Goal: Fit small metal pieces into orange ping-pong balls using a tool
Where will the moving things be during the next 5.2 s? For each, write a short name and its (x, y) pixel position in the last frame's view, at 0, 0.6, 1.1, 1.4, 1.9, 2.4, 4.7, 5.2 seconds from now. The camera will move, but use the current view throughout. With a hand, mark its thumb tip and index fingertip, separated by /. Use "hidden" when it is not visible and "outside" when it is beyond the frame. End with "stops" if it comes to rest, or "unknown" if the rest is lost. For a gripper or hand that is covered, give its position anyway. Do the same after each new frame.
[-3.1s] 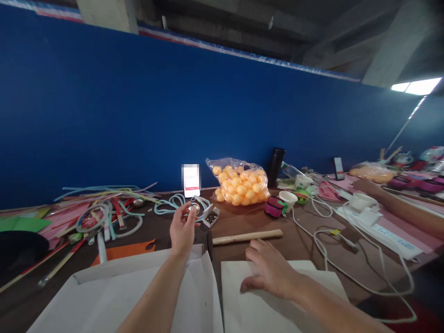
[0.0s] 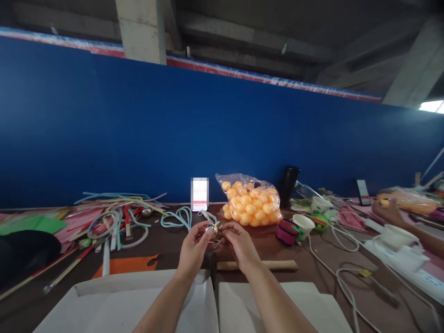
left hand: (211, 228)/(211, 223) (206, 226)/(208, 222) (201, 225)/(204, 224) (202, 227)/(206, 225) (201, 227)/(206, 227) (203, 226)/(206, 226) (208, 230)/(209, 227) (208, 231)/(209, 228)
right hand: (221, 230)/(222, 229) (222, 228)/(221, 226) (225, 228)/(224, 227) (227, 209)/(228, 210) (240, 191)/(242, 190) (240, 232)/(240, 228) unknown

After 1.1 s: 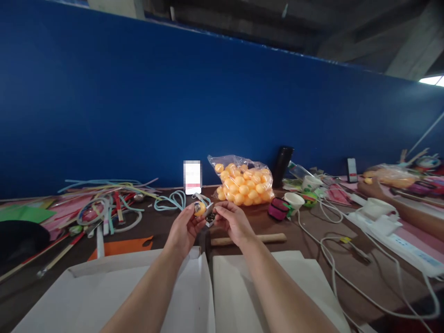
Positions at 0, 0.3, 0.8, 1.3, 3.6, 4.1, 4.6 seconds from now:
left hand: (194, 206)/(198, 205) (195, 207)/(199, 206) (194, 207)/(199, 207) (196, 207)/(199, 206) (201, 210)/(203, 207) stops
right hand: (217, 207)/(217, 207) (219, 189)/(220, 190) (231, 168)/(233, 167) (226, 206)/(228, 203) unknown

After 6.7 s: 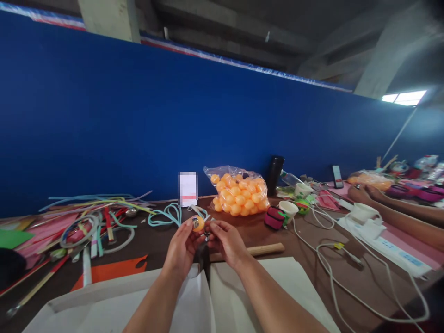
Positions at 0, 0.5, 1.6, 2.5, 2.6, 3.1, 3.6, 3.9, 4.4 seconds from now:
right hand: (211, 224)/(207, 224) (211, 214)/(210, 213) (201, 218)/(200, 220) (203, 218)/(202, 220) (203, 218)/(202, 220) (203, 219)/(203, 221) stops

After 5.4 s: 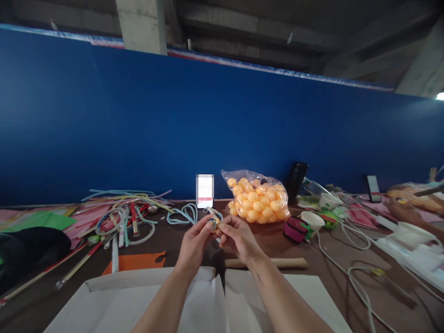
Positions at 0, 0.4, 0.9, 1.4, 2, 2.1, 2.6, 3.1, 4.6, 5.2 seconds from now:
left hand: (211, 225)/(214, 216) (210, 224)/(213, 215) (210, 224)/(213, 214) (213, 225)/(214, 214) (215, 226)/(210, 211) (215, 226)/(210, 213) (217, 227)/(214, 216) (219, 229)/(215, 216) stops
right hand: (221, 224)/(223, 228) (220, 224)/(222, 228) (222, 221)/(222, 225) (219, 225)/(215, 222) (225, 219)/(216, 218) stops

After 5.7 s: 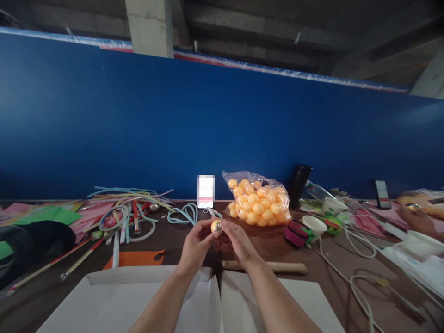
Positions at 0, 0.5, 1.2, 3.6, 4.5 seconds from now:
left hand: (219, 231)/(216, 222) (214, 228)/(215, 220) (212, 226)/(215, 222) (212, 226)/(213, 216) (215, 228)/(216, 215)

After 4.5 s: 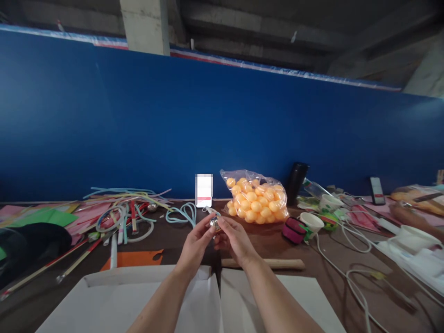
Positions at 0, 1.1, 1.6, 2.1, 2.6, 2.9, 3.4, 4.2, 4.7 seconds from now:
orange ping-pong ball with metal studs: (214, 223) (207, 221) (206, 221) (204, 220) (207, 220) (211, 224) stops
hammer with wooden handle: (259, 264) (259, 264) (247, 267) (250, 252) (247, 243) stops
left hand: (214, 227)/(214, 213) (202, 221)/(207, 215) (200, 221)/(206, 218) (199, 220)/(204, 218) (205, 221)/(205, 212) (209, 223)/(210, 215) stops
right hand: (220, 218)/(212, 221) (224, 219)/(223, 224) (249, 258)/(243, 256) (250, 258)/(240, 251) (242, 245)/(235, 228) (241, 241)/(235, 225) stops

